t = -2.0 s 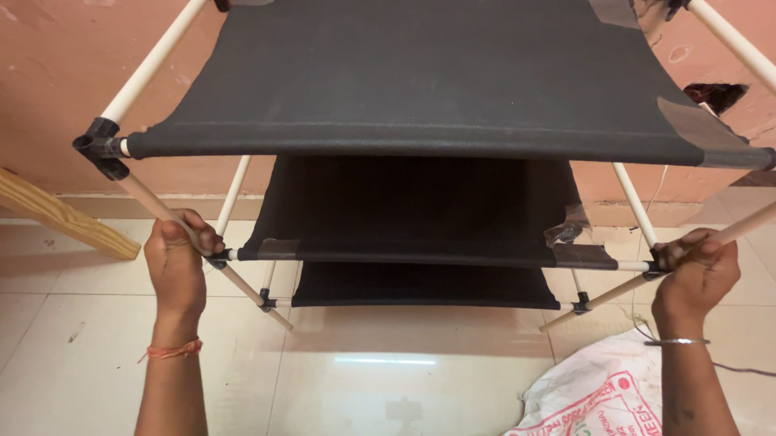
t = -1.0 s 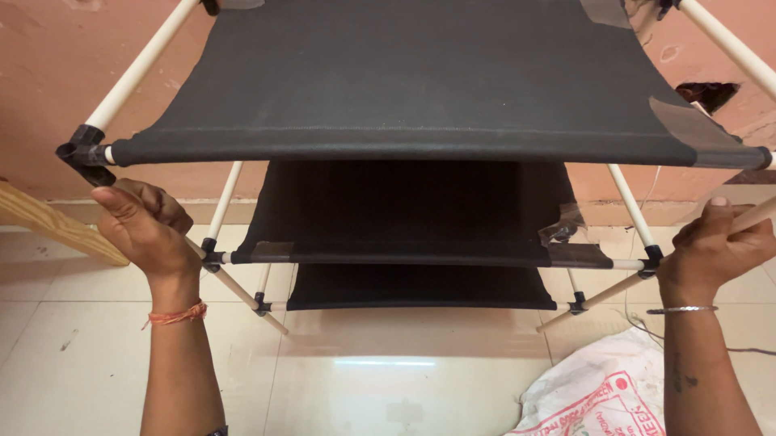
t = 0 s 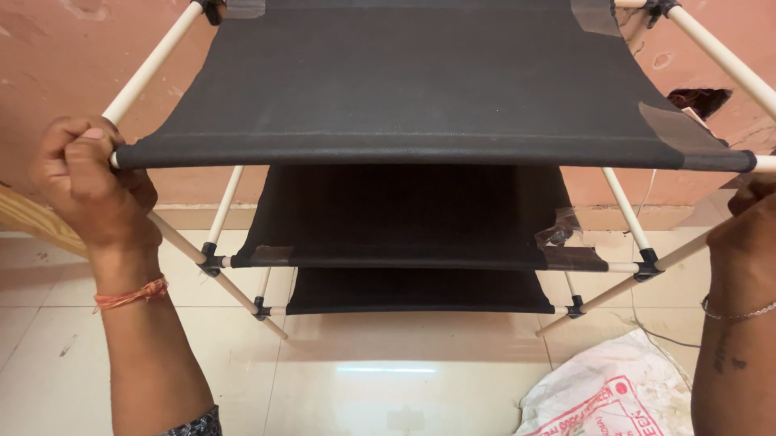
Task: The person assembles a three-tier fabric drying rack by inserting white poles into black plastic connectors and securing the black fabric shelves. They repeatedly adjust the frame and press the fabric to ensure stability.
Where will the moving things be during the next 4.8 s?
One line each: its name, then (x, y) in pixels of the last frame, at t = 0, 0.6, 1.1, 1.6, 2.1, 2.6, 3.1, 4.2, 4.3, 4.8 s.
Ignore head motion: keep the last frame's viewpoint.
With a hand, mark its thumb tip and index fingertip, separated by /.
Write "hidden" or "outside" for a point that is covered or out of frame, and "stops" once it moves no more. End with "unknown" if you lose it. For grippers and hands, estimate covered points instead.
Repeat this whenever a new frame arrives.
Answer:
three-tier black fabric rack with white poles: (412, 149) (412, 150) (413, 155) (426, 138) (431, 129) (436, 130) (446, 124) (455, 130) (455, 129) (465, 124)
left hand: (93, 136)/(111, 150) (94, 134)/(119, 146) (70, 145)/(90, 127) (294, 130)/(287, 118) (278, 118)/(278, 115) (294, 126)/(288, 124) (390, 94)/(363, 121) (377, 98)/(361, 132) (378, 97)/(362, 131) (384, 96)/(366, 124)
right hand: (769, 174)/(749, 190) (773, 176)/(748, 192) outside/(746, 196) (551, 152)/(575, 118) (573, 163)/(571, 141) (573, 155)/(569, 138) (539, 146)/(552, 125) (538, 147)/(547, 138) (538, 146)/(547, 138) (544, 147)/(557, 138)

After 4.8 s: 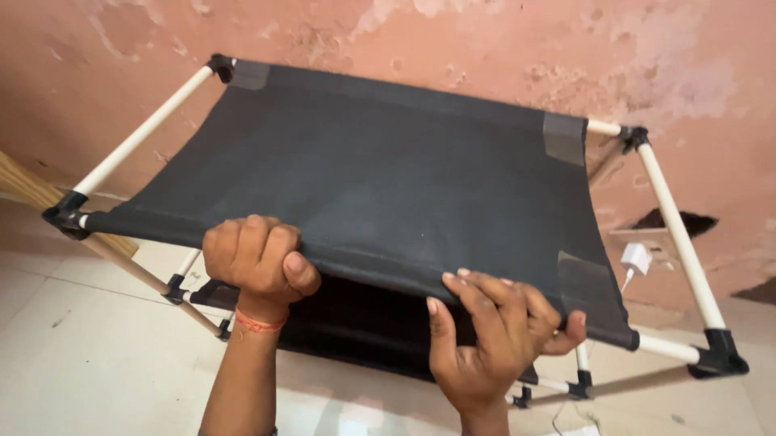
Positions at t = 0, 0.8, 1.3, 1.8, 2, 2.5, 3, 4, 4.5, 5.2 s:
three-tier black fabric rack with white poles: (366, 263) (364, 266) (368, 257) (350, 265) (348, 261) (350, 251) (346, 250) stops
left hand: (291, 243)/(293, 242) (293, 249)/(297, 243) (302, 247)/(307, 236) (329, 276)/(319, 219) (335, 277)/(321, 226) (344, 237)/(341, 246) (316, 247)/(316, 223) (211, 226)/(185, 189) (206, 234)/(183, 197) (184, 219)/(128, 191)
right hand: (429, 293)/(445, 284) (421, 275)/(433, 266) (429, 236)/(445, 270) (435, 263)/(442, 287) (420, 284)/(437, 271) (414, 275)/(431, 270) (403, 273)/(445, 258) (476, 270)/(519, 269) (473, 270)/(520, 278) (531, 271)/(587, 284)

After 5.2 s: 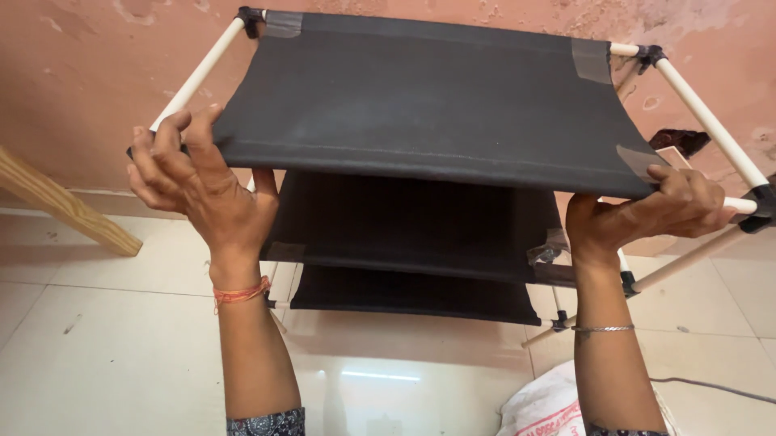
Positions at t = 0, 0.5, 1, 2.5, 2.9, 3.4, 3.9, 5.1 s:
left hand: (261, 151)/(217, 114) (235, 163)/(174, 110) (230, 169)/(172, 106) (169, 125)/(160, 117) (160, 129)/(155, 117) (163, 122)/(187, 142) (163, 131)/(178, 143) (147, 158)/(179, 141)
right hand: (598, 164)/(651, 165) (634, 171)/(683, 158) (669, 186)/(704, 172) (746, 187)/(748, 172) (747, 185)/(741, 192) (764, 187)/(737, 192) (762, 198)/(738, 195) (772, 219)/(719, 224)

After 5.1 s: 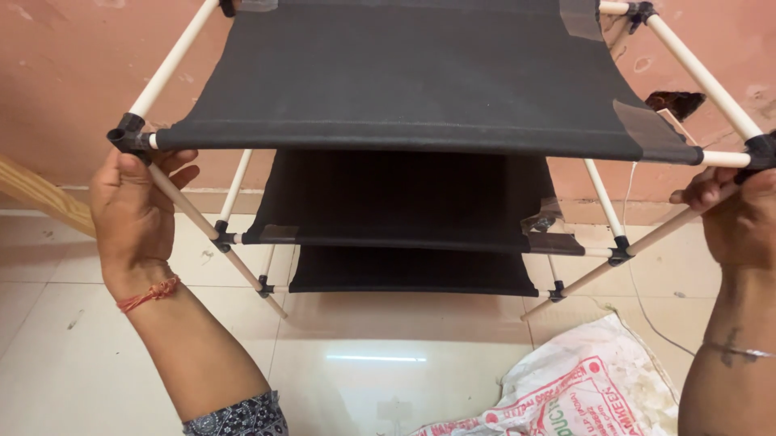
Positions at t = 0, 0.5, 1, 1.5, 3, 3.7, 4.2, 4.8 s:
left hand: (122, 153)/(157, 134) (133, 139)/(151, 129) (128, 152)/(155, 127) (137, 150)/(163, 152) (133, 142)/(121, 107) (106, 140)/(114, 107) (111, 140)/(119, 108) (119, 143)/(129, 108)
right hand: outside/(722, 193) (772, 181)/(722, 194) (759, 180)/(727, 170) (748, 176)/(732, 195) (197, 147)/(187, 103) (147, 133)/(162, 143) (159, 154)/(175, 153) (144, 142)/(176, 173)

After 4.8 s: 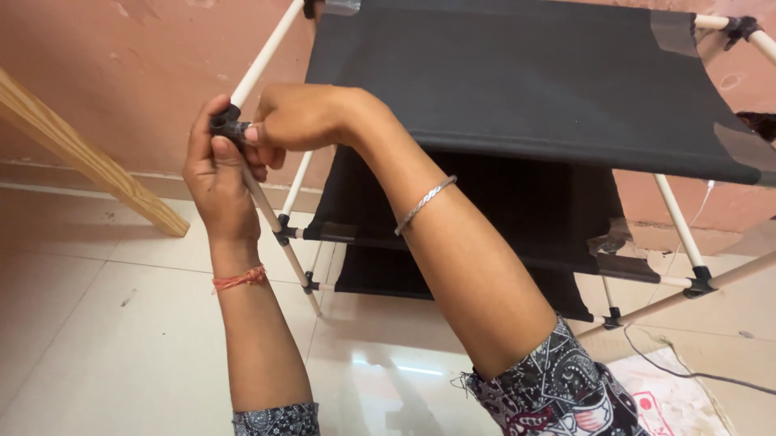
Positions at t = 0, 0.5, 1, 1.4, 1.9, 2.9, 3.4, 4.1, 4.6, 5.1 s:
right hand: (239, 134)/(263, 165) (246, 145)/(268, 140) (247, 146)/(270, 144) (249, 139)/(258, 123) (247, 132)/(263, 133) (245, 131)/(254, 118) (248, 133)/(264, 136) (244, 143)/(258, 117) (248, 140)/(249, 108) (242, 139)/(258, 132)

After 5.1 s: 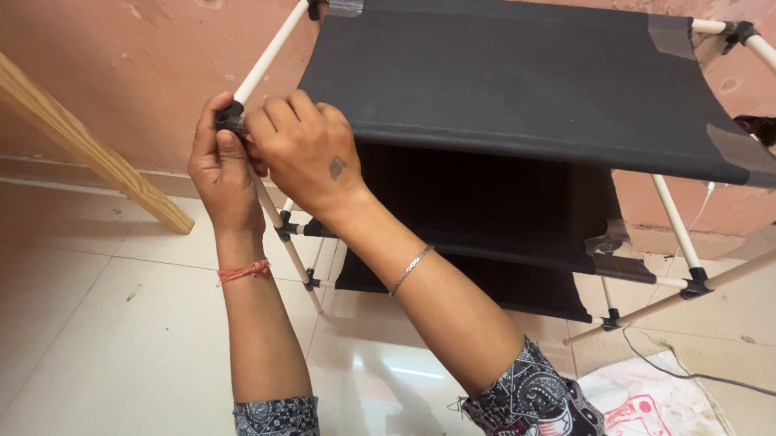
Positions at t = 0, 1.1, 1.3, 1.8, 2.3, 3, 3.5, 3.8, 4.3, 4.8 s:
three-tier black fabric rack with white poles: (485, 138) (487, 137) (488, 134) (493, 138) (493, 137) (493, 137) (507, 138) stops
right hand: (249, 136)/(265, 129) (298, 170)/(260, 124) (364, 199)/(358, 160) outside outside outside outside (747, 188)/outside (741, 155)/outside (749, 168)/(765, 139)

